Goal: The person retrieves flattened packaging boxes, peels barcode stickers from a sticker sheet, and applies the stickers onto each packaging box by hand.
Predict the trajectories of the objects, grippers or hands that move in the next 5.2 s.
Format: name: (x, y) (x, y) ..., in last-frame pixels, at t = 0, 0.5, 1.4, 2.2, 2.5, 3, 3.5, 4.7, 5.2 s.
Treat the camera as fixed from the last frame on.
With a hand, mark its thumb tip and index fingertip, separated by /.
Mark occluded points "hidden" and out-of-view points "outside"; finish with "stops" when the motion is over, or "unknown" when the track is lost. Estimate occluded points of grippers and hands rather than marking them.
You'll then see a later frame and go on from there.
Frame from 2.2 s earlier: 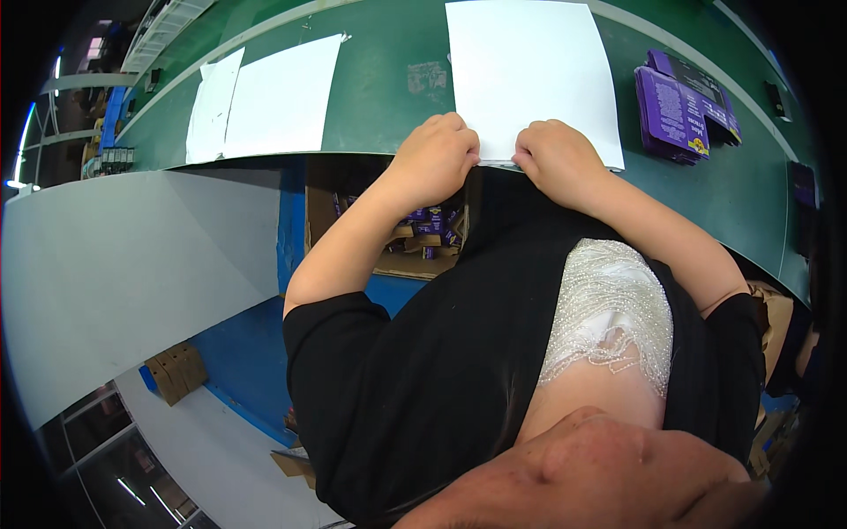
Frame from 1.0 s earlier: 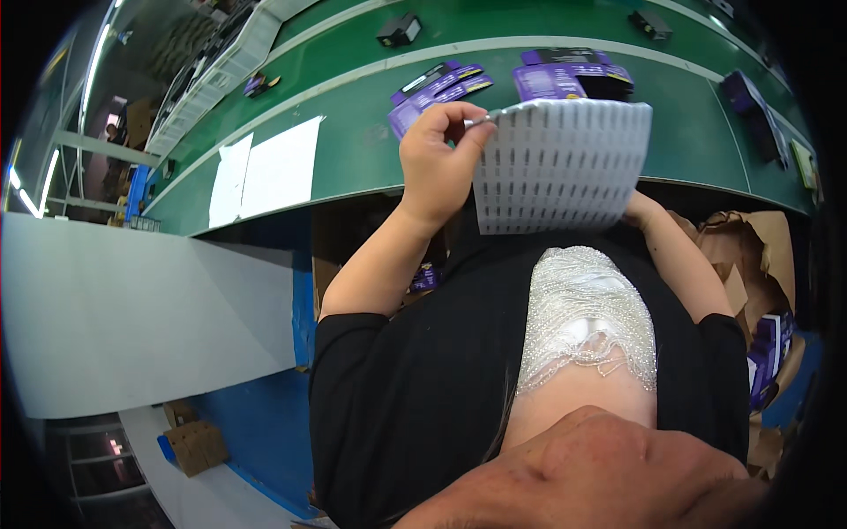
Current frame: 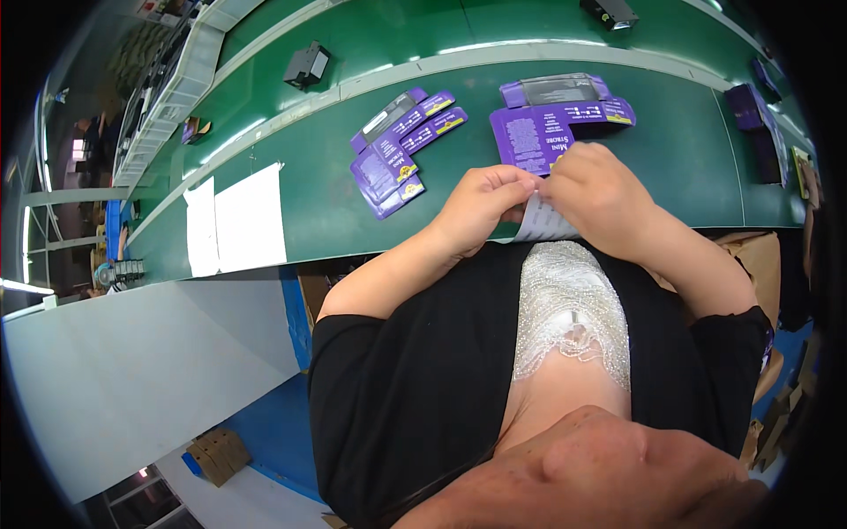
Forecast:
white barcode sticker sheet: (545, 222) (573, 198) stops
flattened purple packaging box: (547, 115) (547, 115) (547, 115) (547, 115) (549, 117) (487, 83) (417, 137) (420, 122) (420, 122)
small white barcode sticker: hidden (593, 101) (537, 92) (541, 91) (544, 89) hidden hidden (396, 117) (396, 117)
small white barcode sticker: hidden (603, 21) (539, 34) (543, 40) (542, 46) outside (568, 69) (534, 88) (533, 86)
left hand: (532, 185)/(544, 187) (507, 117)/(508, 95) (538, 139)/(525, 100) (545, 123)/(554, 94) (526, 108)/(531, 88) (493, 111)/(464, 41) (441, 146)/(423, 93) (528, 124)/(528, 93) (526, 126)/(523, 98)
right hand: (554, 206)/(554, 195) (608, 97)/(611, 48) (546, 87)/(553, 49) (562, 89)/(557, 50) (589, 132)/(553, 58) (591, 97)/(577, 21) (578, 72)/(584, 68) (542, 89)/(547, 70) (547, 88)/(548, 67)

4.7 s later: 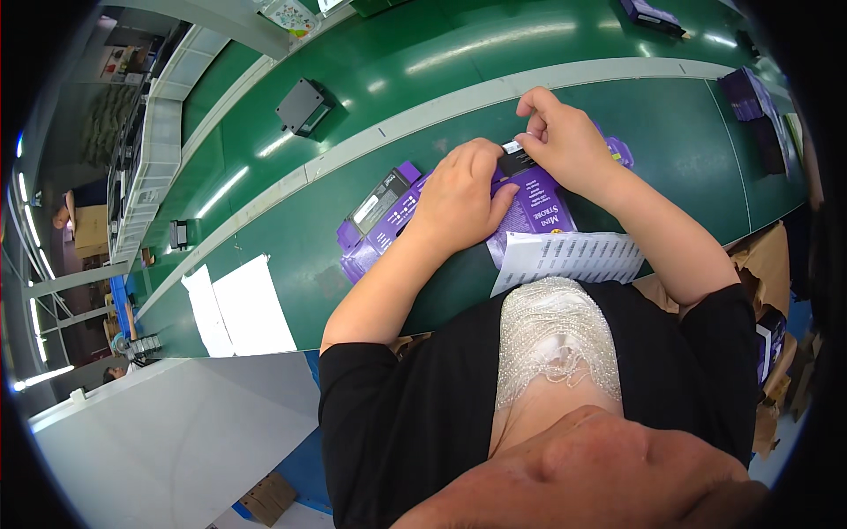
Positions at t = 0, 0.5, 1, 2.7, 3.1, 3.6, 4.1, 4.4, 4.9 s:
white barcode sticker sheet: (566, 258) (566, 258) (566, 258) (566, 258) (566, 258) (566, 258) (554, 271) (539, 265) (566, 259)
flattened purple packaging box: (529, 180) (529, 180) (529, 180) (529, 180) (527, 179) (400, 188) (386, 219) stops
small white barcode sticker: (512, 147) (510, 146) (512, 149) (518, 141) (515, 141) (434, 173) (357, 210) stops
small white barcode sticker: hidden hidden hidden hidden hidden hidden hidden (559, 295) (519, 150)
left hand: (510, 188)/(505, 150) (509, 190)/(501, 157) (507, 190)/(494, 162) (517, 180)/(521, 145) (482, 173)/(480, 151) (440, 197)/(374, 129) (515, 242)/(511, 219) (514, 239)/(508, 236) (511, 195)/(497, 162)
right hand: (522, 138)/(524, 113) (527, 139)/(525, 112) (524, 141)/(525, 114) (545, 135)/(540, 114) (574, 181)/(554, 145) (582, 175)/(566, 134) (551, 235)/(542, 216) (578, 274)/(576, 273) (526, 135)/(530, 70)

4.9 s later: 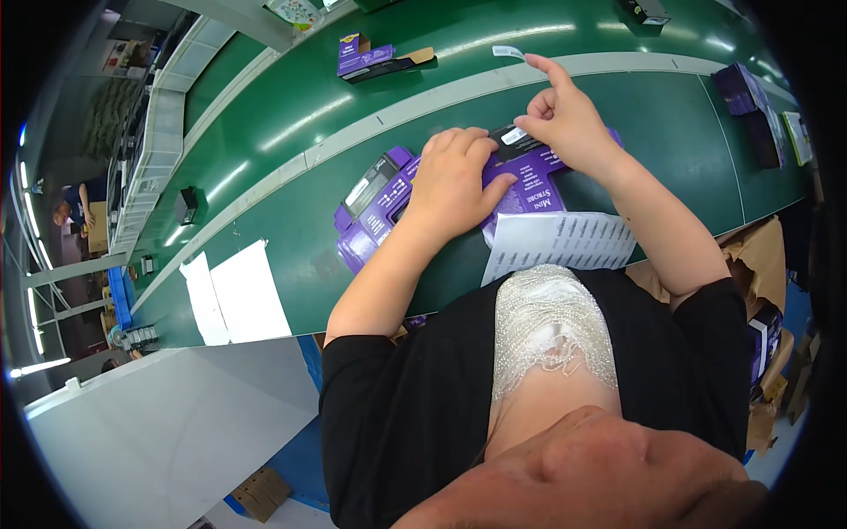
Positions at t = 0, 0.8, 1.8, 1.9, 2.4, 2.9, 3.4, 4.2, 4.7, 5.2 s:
flattened purple packaging box: (524, 167) (524, 167) (524, 167) (526, 163) (514, 175) (388, 199) stops
flattened purple packaging box: hidden hidden hidden hidden hidden (526, 165) (526, 165) (526, 165) (526, 165) (509, 170)
small white barcode sticker: (513, 135) (505, 137) (510, 132) (522, 128) (518, 126) (427, 160) (362, 190) stops
small white barcode sticker: (508, 52) (501, 63) (499, 65) (495, 70) (486, 60) (541, 118) (507, 132) (507, 133) (515, 128) (519, 125)
left hand: (506, 179)/(493, 147) (512, 179)/(499, 147) (519, 156)/(522, 129) (510, 155)/(513, 130) (533, 200)/(511, 103) (406, 210)/(370, 154) (503, 178)/(487, 147) (505, 175)/(503, 139) (523, 160)/(524, 124) (521, 177)/(513, 114)
right hand: (521, 122)/(526, 61) (512, 125)/(519, 73) (538, 124)/(521, 69) (550, 144)/(521, 71) (562, 170)/(508, 73) (552, 114)/(562, 114) (508, 124)/(517, 101) (524, 119)/(523, 94) (543, 123)/(539, 106) (569, 169)/(564, 136)

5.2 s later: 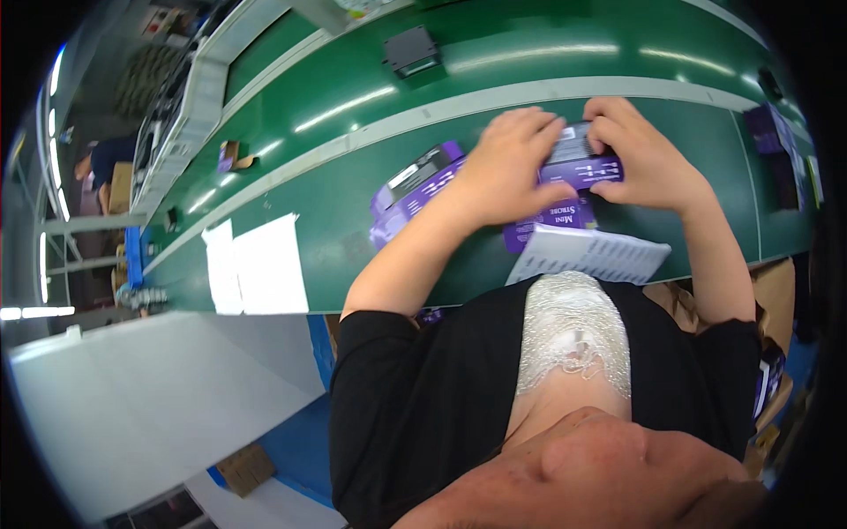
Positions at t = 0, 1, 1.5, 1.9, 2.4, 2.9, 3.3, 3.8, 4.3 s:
flattened purple packaging box: (551, 175) (434, 189) (434, 189) (434, 189) (434, 189) (434, 189) (434, 189) hidden hidden
flattened purple packaging box: hidden (570, 175) (570, 175) (570, 175) (570, 175) (570, 175) (566, 177) (428, 185) (432, 190)
small white barcode sticker: (565, 134) (409, 173) (409, 173) (409, 173) (409, 173) (409, 173) (409, 173) hidden hidden
small white barcode sticker: hidden hidden (579, 145) (553, 145) (556, 145) (561, 141) (564, 142) (481, 157) (406, 176)
small white barcode sticker: hidden hidden (586, 69) (557, 77) (554, 78) (556, 77) (563, 81) (602, 114) (554, 138)
left hand: (560, 183)/(560, 122) (559, 219)/(553, 215) (540, 170)/(537, 146) (547, 181)/(535, 156) (547, 177)/(546, 152) (561, 166)/(569, 140) (548, 166)/(551, 136) (435, 197)/(410, 139) (532, 185)/(525, 135)
right hand: (606, 183)/(605, 150) (599, 241)/(602, 233) (591, 135)/(596, 85) (563, 134)/(571, 88) (565, 135)/(568, 89) (577, 136)/(572, 85) (608, 186)/(579, 95) (614, 116)/(621, 109) (558, 130)/(568, 111)

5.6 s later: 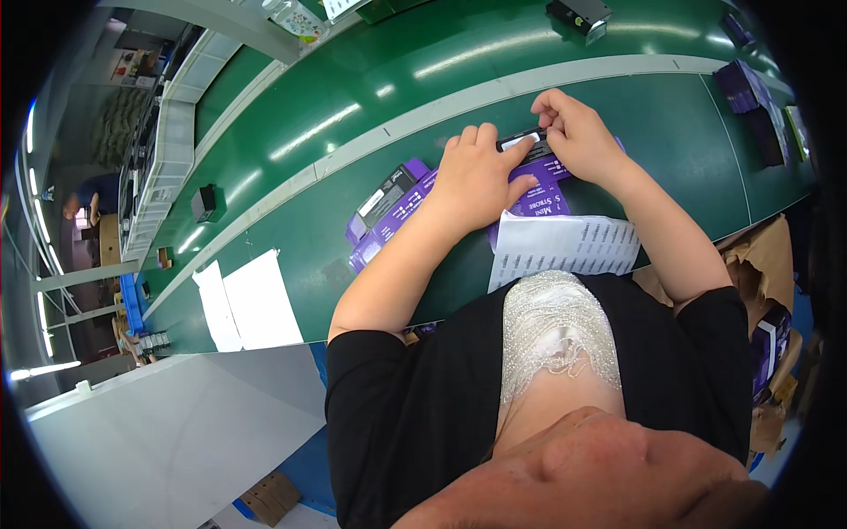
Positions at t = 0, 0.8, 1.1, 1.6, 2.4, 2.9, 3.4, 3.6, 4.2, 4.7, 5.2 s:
flattened purple packaging box: (533, 172) (457, 169) (390, 218) (395, 217) (395, 217) (395, 217) (395, 217) (395, 217) (395, 217) hidden hidden
flattened purple packaging box: hidden (532, 171) (532, 171) (532, 171) (532, 171) (532, 171) (532, 171) (532, 171) (535, 171) (412, 184) (390, 223)
small white barcode sticker: (519, 140) hidden hidden (367, 208) (367, 208) (367, 208) (367, 208) (367, 208) (367, 208) hidden hidden
small white barcode sticker: hidden hidden hidden hidden (533, 135) (516, 138) (520, 137) (522, 137) (528, 135) (446, 168) (371, 204)
small white barcode sticker: hidden hidden hidden hidden (533, 66) (511, 73) (510, 78) (511, 88) (520, 91) (529, 73) (521, 137)
left hand: (526, 182)/(524, 142) (464, 185)/(424, 117) (400, 227)/(366, 182) (534, 233)/(529, 221) (519, 187)/(498, 145) (526, 197)/(500, 153) (525, 193)/(512, 141) (524, 191)/(516, 141) (521, 176)/(513, 129) (444, 185)/(398, 124) (473, 179)/(456, 130)
right hand: (547, 130)/(537, 108) (568, 169)/(551, 127) (610, 181)/(601, 149) (587, 233)/(582, 219) (544, 120)/(547, 75) (527, 124)/(529, 80) (532, 125)/(528, 82) (535, 127)/(526, 86) (577, 175)/(536, 94) (568, 133)/(553, 69) (527, 131)/(536, 109)

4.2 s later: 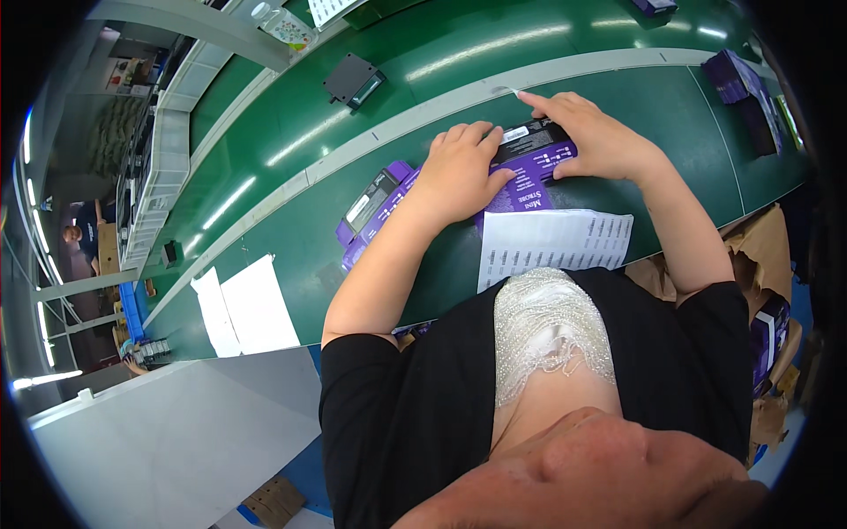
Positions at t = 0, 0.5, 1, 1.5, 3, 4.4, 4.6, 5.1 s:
flattened purple packaging box: (520, 168) (395, 184) (372, 222) (372, 222) (372, 222) hidden hidden hidden
flattened purple packaging box: hidden (519, 171) (519, 171) (519, 171) (509, 169) (392, 214) stops
small white barcode sticker: (513, 134) (433, 168) (362, 205) (362, 205) (362, 205) hidden hidden hidden
small white barcode sticker: (504, 90) (507, 71) (507, 136) (506, 138) (512, 128) (363, 210) stops
small white barcode sticker: hidden hidden hidden hidden hidden (598, 226) (617, 270) (533, 134)
left hand: (509, 174)/(499, 128) (431, 185)/(385, 127) (461, 178)/(442, 130) (499, 189)/(491, 149) (520, 175)/(501, 104) (545, 225)/(542, 216) (540, 223)/(537, 215) (508, 192)/(493, 150)
right hand: (565, 171)/(521, 93) (551, 129)/(532, 67) (514, 130)/(522, 107) (514, 133)/(519, 112) (559, 178)/(555, 141) (601, 246)/(606, 243) (633, 249)/(641, 248) (533, 129)/(537, 101)

